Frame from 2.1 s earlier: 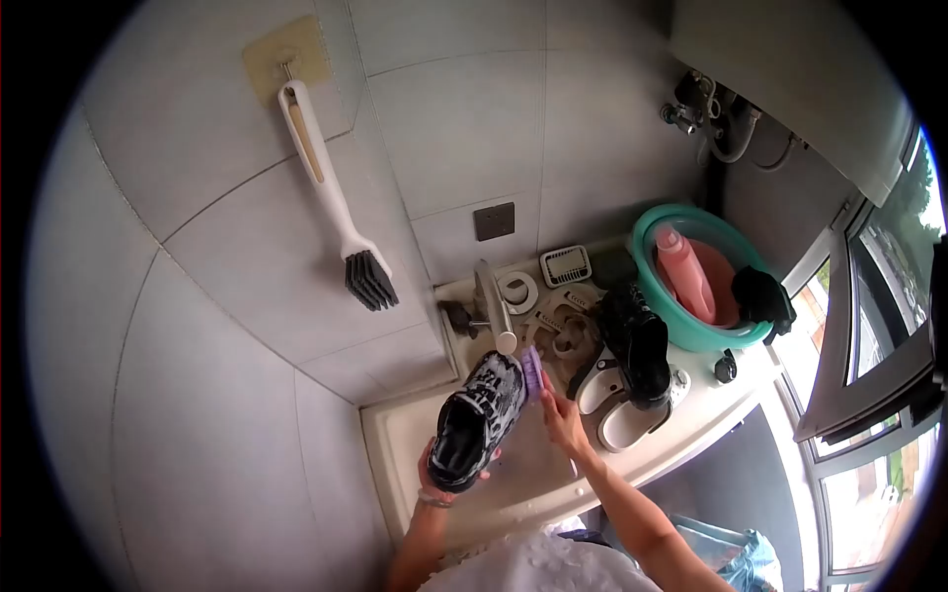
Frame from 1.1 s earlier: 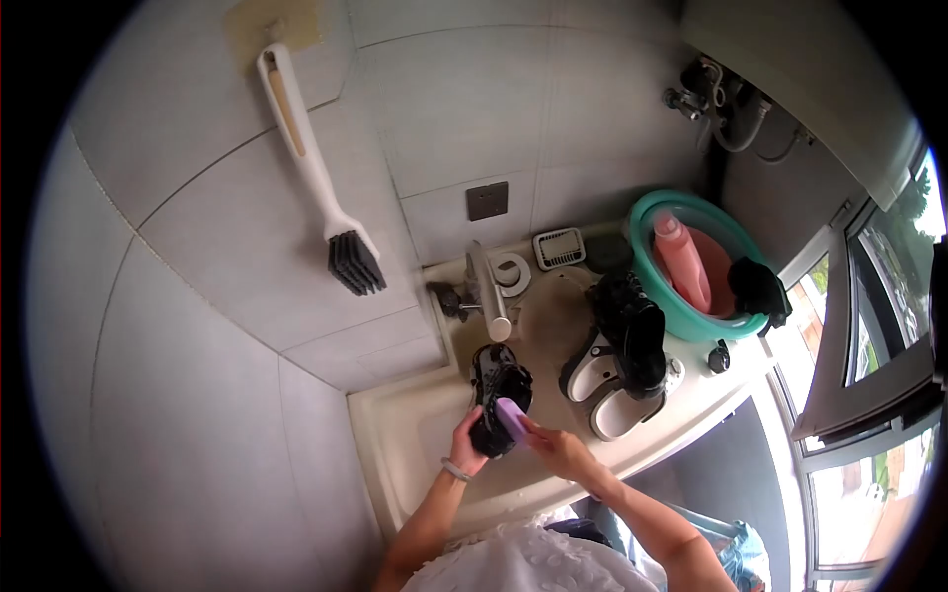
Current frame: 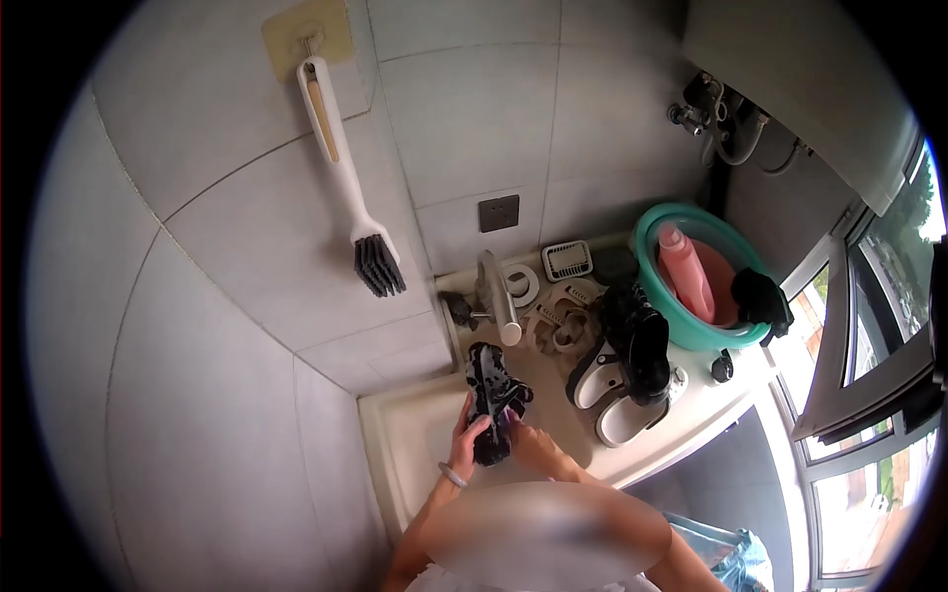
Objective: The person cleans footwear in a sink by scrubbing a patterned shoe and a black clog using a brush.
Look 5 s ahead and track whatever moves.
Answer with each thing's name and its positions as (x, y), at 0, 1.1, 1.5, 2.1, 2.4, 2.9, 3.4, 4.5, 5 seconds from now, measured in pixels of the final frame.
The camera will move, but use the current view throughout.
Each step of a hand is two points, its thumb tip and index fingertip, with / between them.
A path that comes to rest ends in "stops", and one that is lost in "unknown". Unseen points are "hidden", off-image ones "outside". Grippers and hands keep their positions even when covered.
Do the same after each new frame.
black patterned clog: (493, 400) (501, 407) (500, 419) (498, 427) (509, 431) (494, 424) (505, 429) (514, 421) (504, 412)
purple scrub brush: (515, 423) (522, 418) (515, 407) (504, 385) (510, 372) (502, 402) (517, 417) (536, 369) (530, 361)
left hand: (486, 420)/(475, 394) (487, 414)/(474, 392) (460, 382)/(488, 377) (479, 384)/(477, 372) (487, 390)/(483, 380) (487, 394)/(473, 376) (515, 435)/(495, 395) (499, 459)/(497, 423) (508, 457)/(493, 411)
right hand: (514, 437)/(516, 413) (535, 428)/(520, 415) (526, 429)/(520, 400) (511, 414)/(508, 386) (514, 399)/(515, 367) (509, 424)/(509, 397) (521, 422)/(522, 405) (529, 404)/(531, 390) (536, 364)/(530, 360)

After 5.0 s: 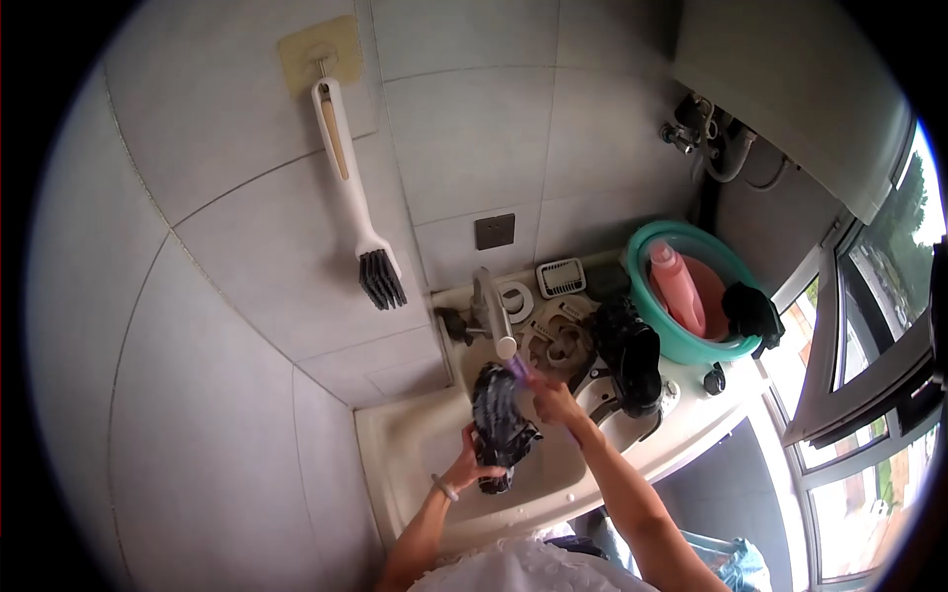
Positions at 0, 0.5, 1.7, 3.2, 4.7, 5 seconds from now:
black patterned clog: (499, 425) (492, 422) (491, 439) (493, 425) (494, 446) (489, 434)
purple scrub brush: (524, 376) (508, 426) (503, 411) (541, 369) (498, 403) (499, 414)
left hand: (503, 469)/(488, 424) (489, 444)/(478, 408) (492, 473)/(482, 435) (490, 481)/(467, 448) (487, 422)/(468, 407) (481, 411)/(464, 398)
right hand: (531, 378)/(525, 374) (518, 448)/(517, 425) (517, 427)/(515, 408) (526, 381)/(529, 366) (508, 429)/(506, 403) (509, 441)/(506, 415)

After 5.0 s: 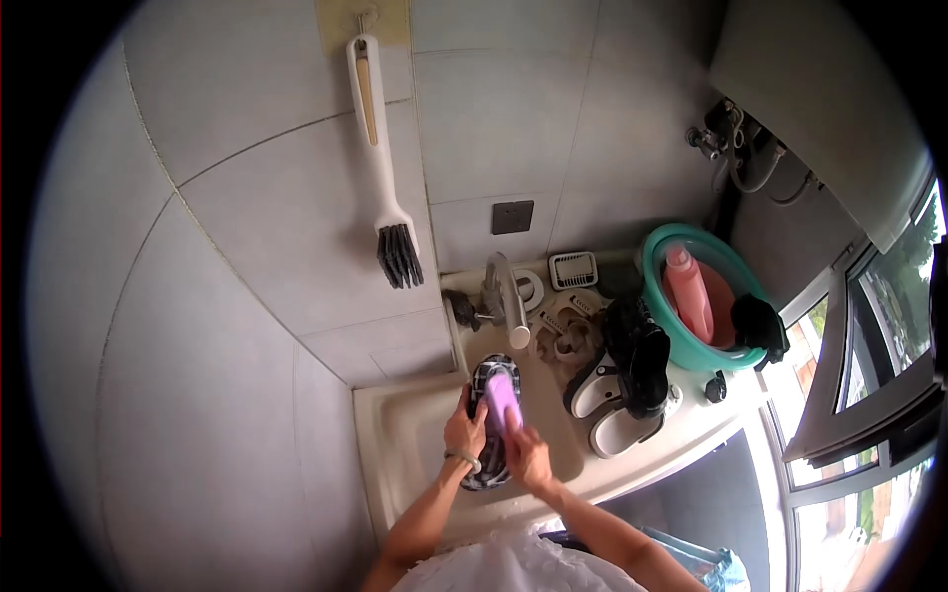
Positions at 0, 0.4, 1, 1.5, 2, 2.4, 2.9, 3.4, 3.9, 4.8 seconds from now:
black patterned clog: (490, 423) (499, 419) (492, 421) (494, 416) (519, 417) (505, 433) (487, 418) (490, 425) (490, 425) (478, 413)
purple scrub brush: (504, 404) (528, 365) (517, 393) (543, 363) (547, 391) (526, 390) (522, 383) (533, 372) (539, 373) (534, 384)
left hand: (484, 400)/(467, 384) (493, 399)/(474, 382) (490, 399)/(472, 384) (485, 397)/(469, 379) (528, 443)/(513, 412) (490, 436)/(499, 427) (466, 457)/(472, 426) (459, 477)/(466, 438) (455, 479)/(462, 439) (439, 466)/(448, 429)
right hand: (511, 432)/(512, 406) (521, 405)/(526, 377) (519, 423)/(522, 396) (540, 379)/(550, 357) (550, 400)/(538, 390) (529, 407)/(533, 385) (526, 401)/(527, 382) (534, 393)/(535, 375) (541, 391)/(542, 372) (537, 413)/(535, 393)

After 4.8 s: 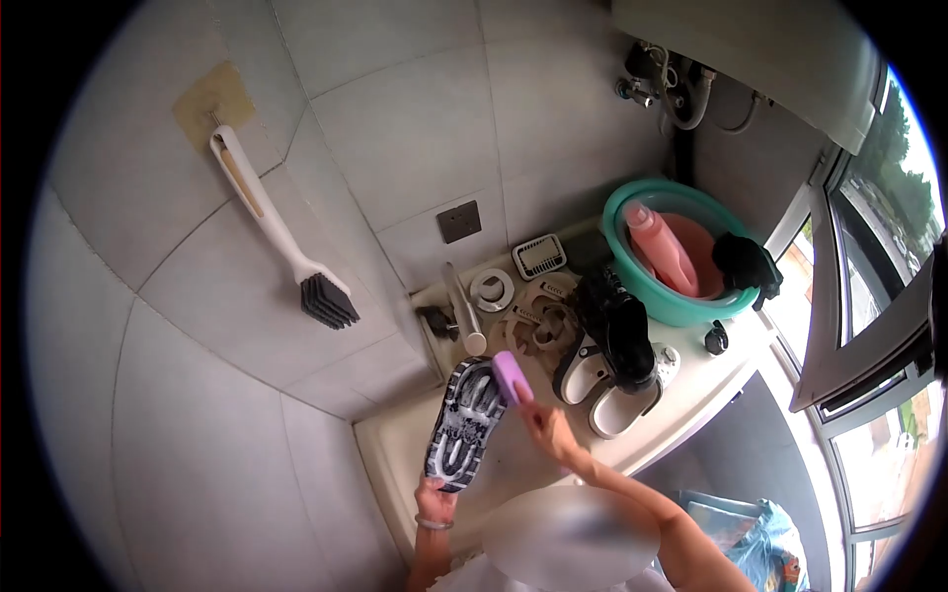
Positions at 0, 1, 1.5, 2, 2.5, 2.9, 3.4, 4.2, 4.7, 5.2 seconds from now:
purple scrub brush: (514, 383) (473, 406) (483, 400) (495, 431) (492, 431) (486, 421) (494, 390) (487, 410) (516, 355) (510, 370)
left hand: (439, 482)/(442, 444) (455, 477)/(452, 440) (459, 474)/(456, 440) (445, 471)/(449, 440) (439, 472)/(445, 439) (444, 472)/(452, 440) (446, 476)/(449, 442) (482, 484)/(459, 446) (471, 497)/(465, 457) (453, 423)/(467, 415)
right hand: (523, 411)/(518, 392) (487, 431)/(481, 404) (493, 422)/(489, 399) (514, 458)/(501, 434) (512, 456)/(497, 430) (506, 446)/(493, 421) (510, 416)/(502, 392) (513, 427)/(501, 405) (495, 375)/(517, 335) (506, 409)/(508, 372)

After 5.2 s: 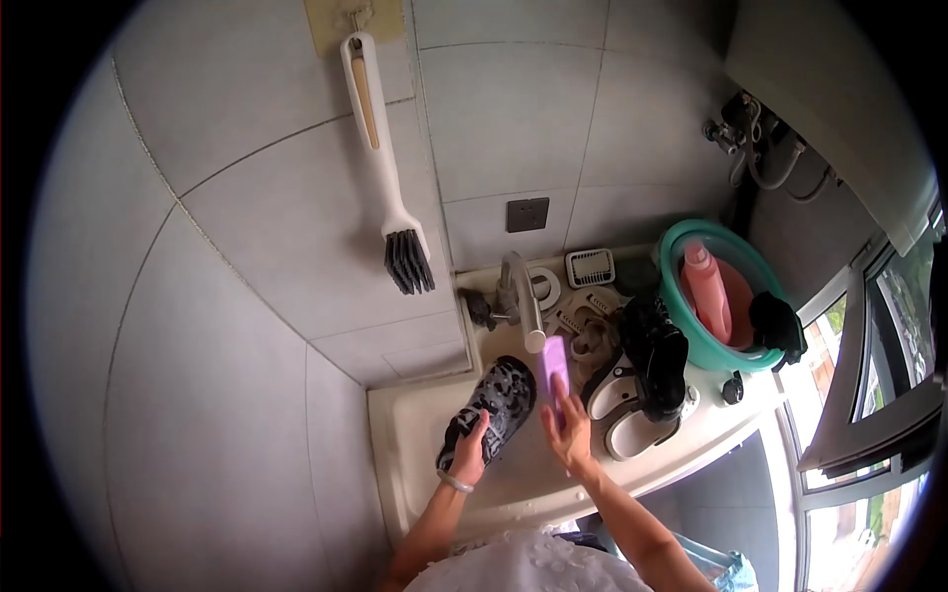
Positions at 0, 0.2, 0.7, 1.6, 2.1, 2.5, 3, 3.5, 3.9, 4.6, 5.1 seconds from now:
black patterned clog: (490, 411) (483, 421) (474, 411) (473, 432) (478, 424) (498, 412) (519, 441) (508, 426) (486, 425) (504, 416) (472, 423)
purple scrub brush: (555, 373) (525, 387) (543, 386) (527, 384) (548, 371) (577, 396) (525, 422) (531, 416) (561, 404) (538, 396) (548, 411)
left hand: (481, 412)/(493, 407) (496, 417)/(505, 416) (513, 441)/(511, 420) (517, 451)/(517, 436) (521, 444)/(519, 431) (487, 432)/(497, 424) (539, 468)/(534, 459) (518, 460)/(518, 452) (500, 440)/(498, 440) (490, 418)/(506, 411) (455, 429)/(469, 415)
right hand: (542, 410)/(554, 374) (535, 420)/(530, 393) (543, 420)/(545, 389) (537, 425)/(530, 400) (553, 404)/(553, 374) (585, 426)/(584, 400) (556, 440)/(535, 421) (559, 438)/(536, 417) (578, 432)/(566, 407) (542, 429)/(544, 403) (558, 432)/(550, 410)

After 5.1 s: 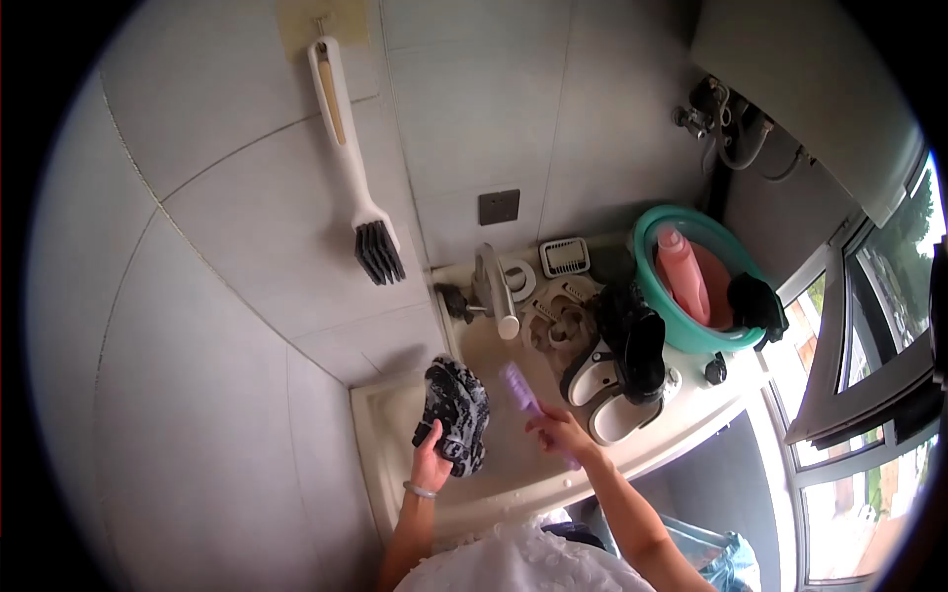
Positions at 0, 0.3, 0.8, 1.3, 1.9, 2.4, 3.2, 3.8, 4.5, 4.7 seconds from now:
black patterned clog: (453, 414) (449, 422) (471, 449) (499, 444) (521, 436) (514, 443) (519, 442) (510, 449) stops
purple scrub brush: (529, 400) (539, 439) (544, 431) (526, 400) (540, 405) (541, 407) (519, 414) (529, 406) stops
round metal drain stopper: hidden hidden hidden hidden (479, 442) (475, 402) (452, 447) hidden hidden hidden
left hand: (437, 421)/(450, 407) (434, 429)/(442, 418) (478, 449)/(466, 459) (488, 460)/(491, 451) (487, 441)/(480, 437) (476, 403)/(467, 396) (454, 444)/(446, 443) (476, 446)/(491, 418) (486, 375)/(482, 363) (475, 315)/(475, 307)
right hand: (539, 420)/(530, 398) (533, 436)/(525, 434) (544, 439)/(537, 435) (522, 438)/(543, 397) (545, 452)/(554, 408) (541, 446)/(548, 406) (540, 458)/(534, 419) (539, 456)/(543, 407) stops

